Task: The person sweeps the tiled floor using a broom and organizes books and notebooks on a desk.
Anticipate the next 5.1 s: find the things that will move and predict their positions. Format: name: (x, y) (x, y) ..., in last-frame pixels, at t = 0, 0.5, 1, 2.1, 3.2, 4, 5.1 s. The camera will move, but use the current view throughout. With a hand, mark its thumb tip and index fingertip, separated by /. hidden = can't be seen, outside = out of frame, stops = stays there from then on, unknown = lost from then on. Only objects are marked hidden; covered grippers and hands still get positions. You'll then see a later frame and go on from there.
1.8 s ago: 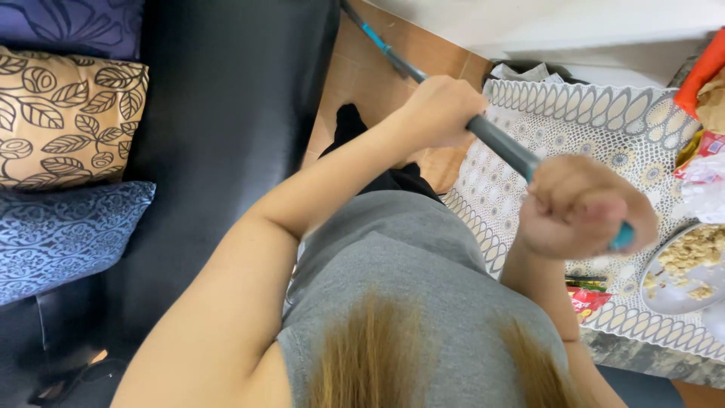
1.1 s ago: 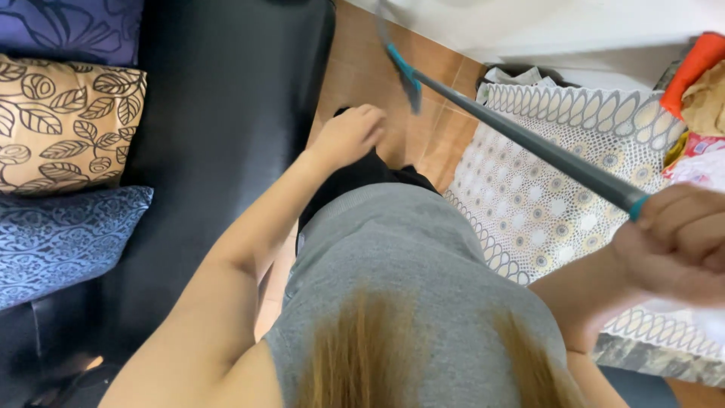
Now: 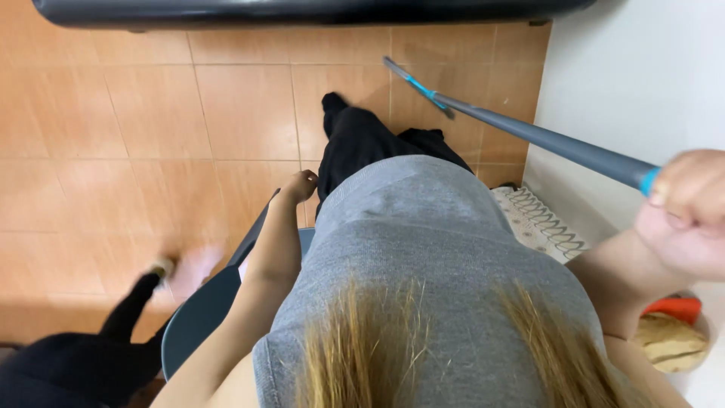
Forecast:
gray and teal broom: (504, 124) (185, 42) (203, 49) (225, 81) (449, 30) (196, 101) (331, 67)
left hand: (316, 178)/(316, 178) (237, 144)/(236, 138) (264, 74)/(248, 55) (328, 117)/(314, 97) (487, 83)/(486, 76) (262, 114)/(252, 100) (391, 102)/(380, 83)
right hand: outside/(702, 226) (270, 1)/(285, 22) (203, 70)/(234, 81) (289, 124)/(317, 136) (459, 85)/(482, 112) (233, 136)/(247, 123) (355, 120)/(375, 119)

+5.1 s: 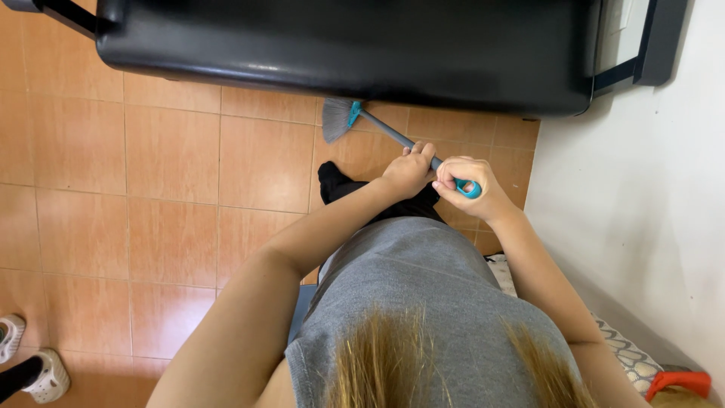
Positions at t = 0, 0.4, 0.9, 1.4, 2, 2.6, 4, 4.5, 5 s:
gray and teal broom: (400, 138) (429, 140) (455, 162) (247, 192) (70, 180) outside outside outside outside
left hand: (436, 172)/(427, 155) (459, 174)/(455, 157) (474, 182)/(481, 164) (300, 180)/(295, 180) (165, 168)/(171, 183) (5, 132)/(17, 145) outside outside outside
right hand: (435, 186)/(457, 188) (462, 185)/(487, 189) (444, 200)/(474, 210) (184, 264)/(252, 239) outside outside outside outside outside

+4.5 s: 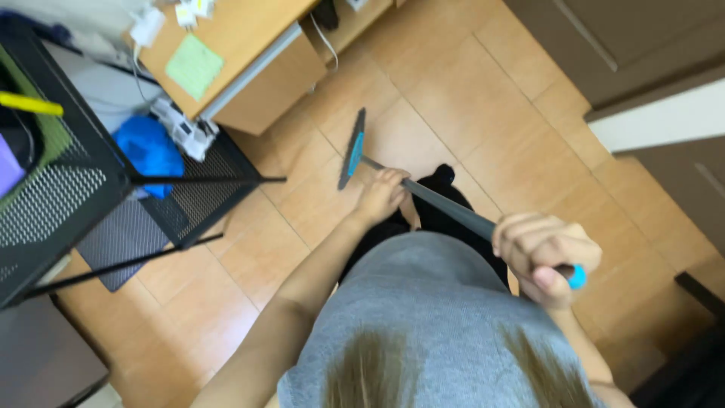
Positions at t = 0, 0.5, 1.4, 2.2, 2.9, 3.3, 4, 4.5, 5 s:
gray and teal broom: (417, 189) outside outside outside (594, 48) outside (580, 7) (679, 165) (701, 89)
left hand: (404, 195)/(406, 178) (379, 134)/(371, 116) outside outside (562, 118)/(553, 111) (562, 34)/(578, 23) (539, 80)/(549, 68) (614, 213)/(631, 206) (613, 124)/(633, 117)
right hand: (544, 270)/(543, 273) outside/(661, 5) outside outside (605, 11)/(611, 16) outside (601, 18)/(615, 27) (716, 171)/(722, 191) outside

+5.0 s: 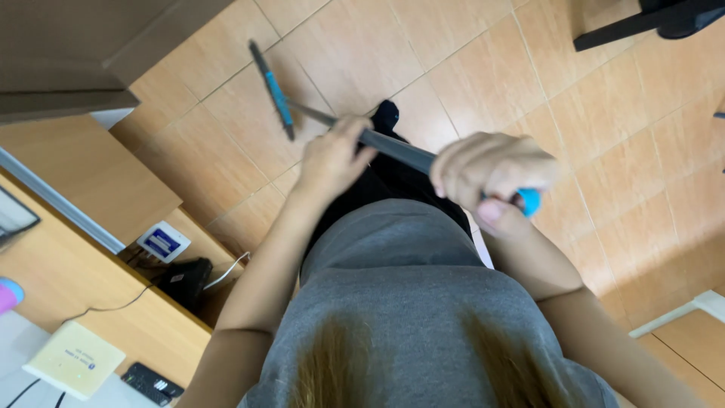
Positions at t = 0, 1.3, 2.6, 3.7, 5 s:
gray and teal broom: (368, 137) (551, 96) (512, 190) (604, 132) (637, 142)
left hand: (373, 150)/(368, 127) (507, 114)/(512, 90) (489, 190)/(488, 172) (592, 149)/(601, 129) (632, 154)/(621, 150)
right hand: (486, 199)/(498, 204) (710, 127)/(698, 136) (602, 238)/(634, 249) (696, 189)/outside (711, 202)/outside

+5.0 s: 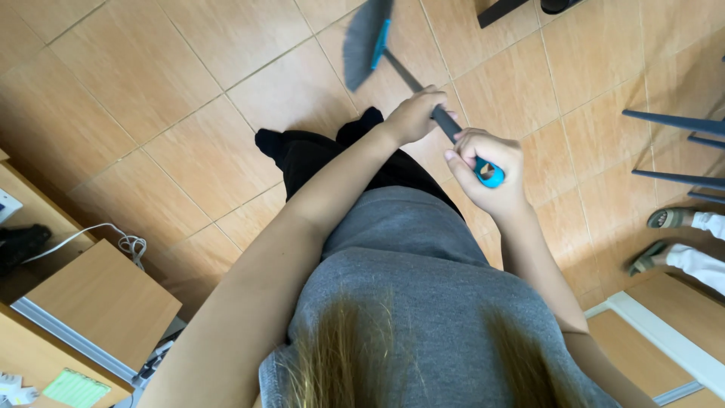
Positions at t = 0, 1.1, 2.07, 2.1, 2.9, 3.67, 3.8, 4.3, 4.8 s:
gray and teal broom: (418, 90) outside outside hidden hidden hidden hidden outside hidden
left hand: (450, 116)/(438, 111) outside outside outside outside outside outside outside outside
right hand: (449, 152)/(473, 170) outside outside outside outside outside outside outside outside

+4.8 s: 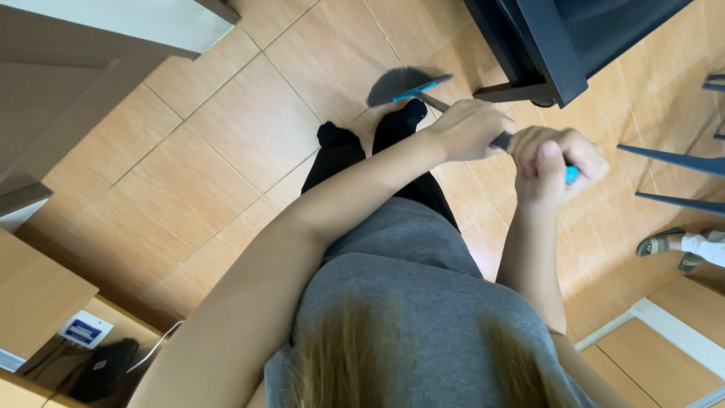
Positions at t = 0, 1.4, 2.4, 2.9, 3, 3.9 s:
gray and teal broom: (451, 111) (516, 117) (130, 38) outside outside (141, 38)
left hand: (502, 145)/(494, 139) (486, 149)/(498, 133) (100, 9)/(79, 7) outside outside (560, 67)/outside
right hand: (551, 140)/(548, 166) (606, 186)/(596, 202) (428, 149)/(434, 119) (402, 144)/(408, 120) (402, 146)/(408, 123) (574, 85)/(655, 46)

